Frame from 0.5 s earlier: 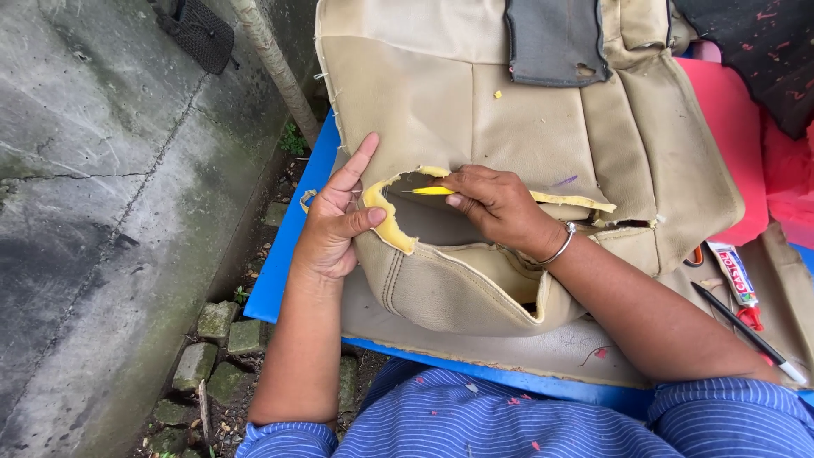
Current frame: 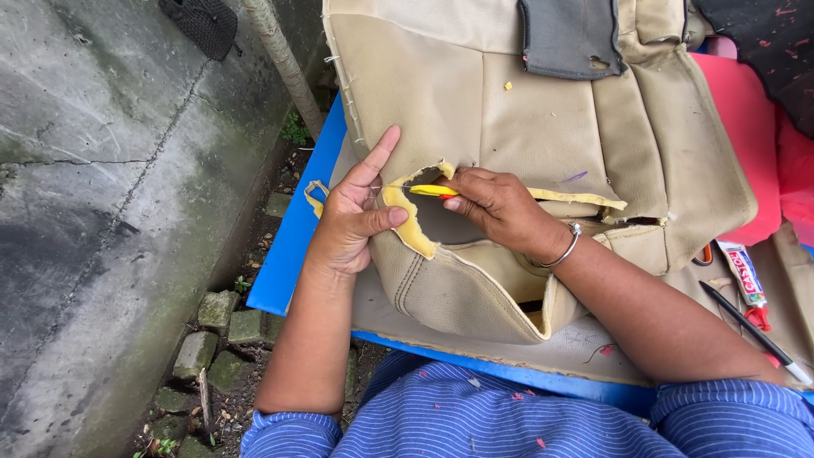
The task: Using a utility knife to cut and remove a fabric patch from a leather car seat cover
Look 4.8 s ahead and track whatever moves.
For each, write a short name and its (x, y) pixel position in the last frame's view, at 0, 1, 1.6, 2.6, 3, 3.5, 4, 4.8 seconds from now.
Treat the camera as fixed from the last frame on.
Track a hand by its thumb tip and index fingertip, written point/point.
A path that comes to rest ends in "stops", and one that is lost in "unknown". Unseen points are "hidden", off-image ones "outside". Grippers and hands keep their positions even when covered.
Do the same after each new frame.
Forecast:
yellow utility knife: (434, 191) (428, 190) (432, 193) (430, 198) (422, 205) (414, 213) (426, 215) (428, 199)
left hand: (406, 214)/(388, 132) (346, 213)/(342, 171) (397, 226)/(384, 157) (360, 215)/(352, 170) (388, 235)/(373, 173) (396, 244)/(384, 173) (389, 239)/(369, 171) (370, 216)/(350, 172)
right hand: (446, 199)/(434, 186) (441, 196)/(429, 182) (441, 204)/(427, 189) (440, 203)/(426, 192) (435, 211)/(422, 198) (430, 218)/(417, 204) (439, 218)/(429, 204) (488, 185)/(436, 178)

